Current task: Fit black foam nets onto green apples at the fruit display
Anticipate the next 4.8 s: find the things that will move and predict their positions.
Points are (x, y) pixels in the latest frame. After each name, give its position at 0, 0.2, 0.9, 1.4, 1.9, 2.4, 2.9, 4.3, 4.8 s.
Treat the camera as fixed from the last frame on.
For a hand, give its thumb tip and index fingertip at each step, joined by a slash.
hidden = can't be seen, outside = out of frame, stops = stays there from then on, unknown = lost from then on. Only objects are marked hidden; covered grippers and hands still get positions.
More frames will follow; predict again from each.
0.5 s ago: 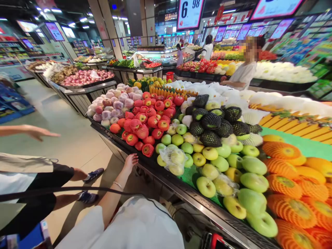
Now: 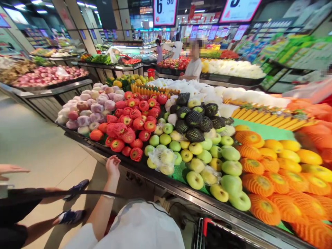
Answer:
black foam net: hidden hidden (172, 171) (131, 162) (137, 169) (139, 170) (129, 166) (130, 158) (106, 163)
left hand: (115, 158)/(115, 156) (111, 154)/(111, 152) (131, 156)/(138, 153) (126, 157)/(129, 155) (129, 164)/(129, 164) (133, 166)/(138, 164) (116, 165)/(122, 172) (119, 152)/(122, 153) (106, 159)/(106, 156)

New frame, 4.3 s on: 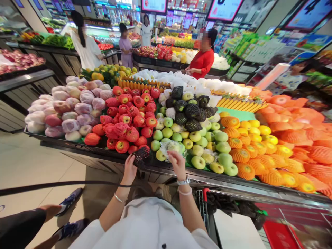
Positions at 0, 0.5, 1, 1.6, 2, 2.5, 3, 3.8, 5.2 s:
black foam net: (143, 157) (115, 167) (128, 156) (132, 163) (132, 162) (138, 155) (146, 157) (150, 166) (151, 174)
green apple: (177, 137) hidden hidden (167, 132) (168, 130) (181, 141) (170, 156) (157, 167) (152, 174)
left hand: (131, 154)/(133, 154) (113, 163)/(114, 160) (124, 160)/(124, 160) (128, 162)/(128, 162) (129, 161)/(129, 162) (132, 153)/(131, 153) (141, 159)/(139, 155) (148, 167)/(146, 165) (151, 169)/(160, 165)
right hand: (169, 155)/(167, 152) (167, 133)/(167, 127) (165, 137)/(166, 128) (165, 136)/(167, 127) (166, 133)/(170, 125) (188, 142)/(179, 135) (178, 152)/(166, 149) (162, 159)/(156, 157) unknown

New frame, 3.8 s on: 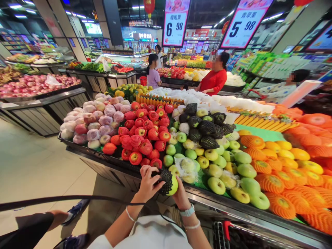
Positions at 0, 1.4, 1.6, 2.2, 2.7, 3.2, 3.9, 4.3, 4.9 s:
black foam net: (164, 182) (166, 191) (165, 191) (164, 191) (167, 194) (164, 193) (163, 190) (169, 184) (158, 173)
green apple: (170, 184) (166, 191) (165, 190) (163, 188) (165, 193) (163, 191) (163, 190) (166, 185) (160, 173)
left hand: (162, 183)/(160, 180) (166, 185)/(175, 182) (167, 184)/(175, 181) (160, 177)/(165, 175) (167, 195)/(175, 183) (169, 194)/(173, 180) (108, 149)/(107, 130) (160, 172)/(159, 156) (150, 163)/(159, 160)

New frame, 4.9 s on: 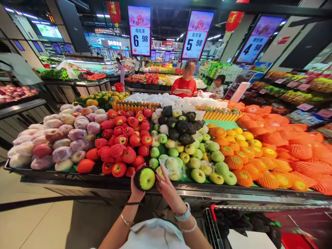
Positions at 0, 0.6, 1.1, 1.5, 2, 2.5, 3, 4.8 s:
black foam net: (144, 179) (142, 180) (136, 180) (138, 186) (146, 189) (142, 190) (147, 183) (149, 182)
green apple: (146, 179) (143, 178) (137, 178) (138, 183) (146, 186) (142, 188) (150, 182) (152, 181)
left hand: (135, 171)/(144, 166) (129, 176)/(141, 172) (124, 172)/(135, 168) (131, 178)/(138, 175) (137, 181)/(146, 178) (134, 181)/(140, 177) (135, 177)/(143, 173) (143, 177)/(148, 174)
right hand: (162, 179)/(162, 165) (241, 148)/(257, 139) unknown

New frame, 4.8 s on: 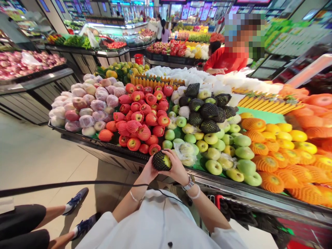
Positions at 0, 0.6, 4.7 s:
black foam net: (161, 161) (173, 149) (182, 132)
green apple: (163, 161) (173, 151) (182, 131)
left hand: (155, 155)/(160, 154) (153, 150)/(160, 148) (148, 157)/(149, 155)
right hand: (158, 173)/(162, 151) (171, 154)/(178, 138) unknown

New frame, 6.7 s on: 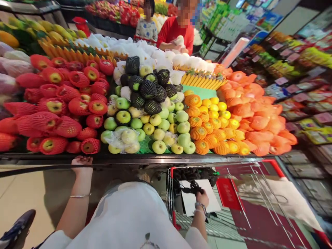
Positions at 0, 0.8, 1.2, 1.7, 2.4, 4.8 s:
black foam net: (196, 189) (119, 156) (84, 163) (93, 157) (105, 149) (102, 168)
black foam net: (191, 188) (102, 154) (54, 162) (26, 116) (40, 99) (32, 105)
left hand: (83, 155)/(82, 158) (74, 157)/(79, 142) (76, 155)/(74, 148) (47, 114)/(37, 106) (59, 111)/(62, 101) (92, 175)/(98, 174)
right hand: (200, 192)/(201, 192) (130, 158)/(129, 147) (91, 162)/(85, 151) unknown

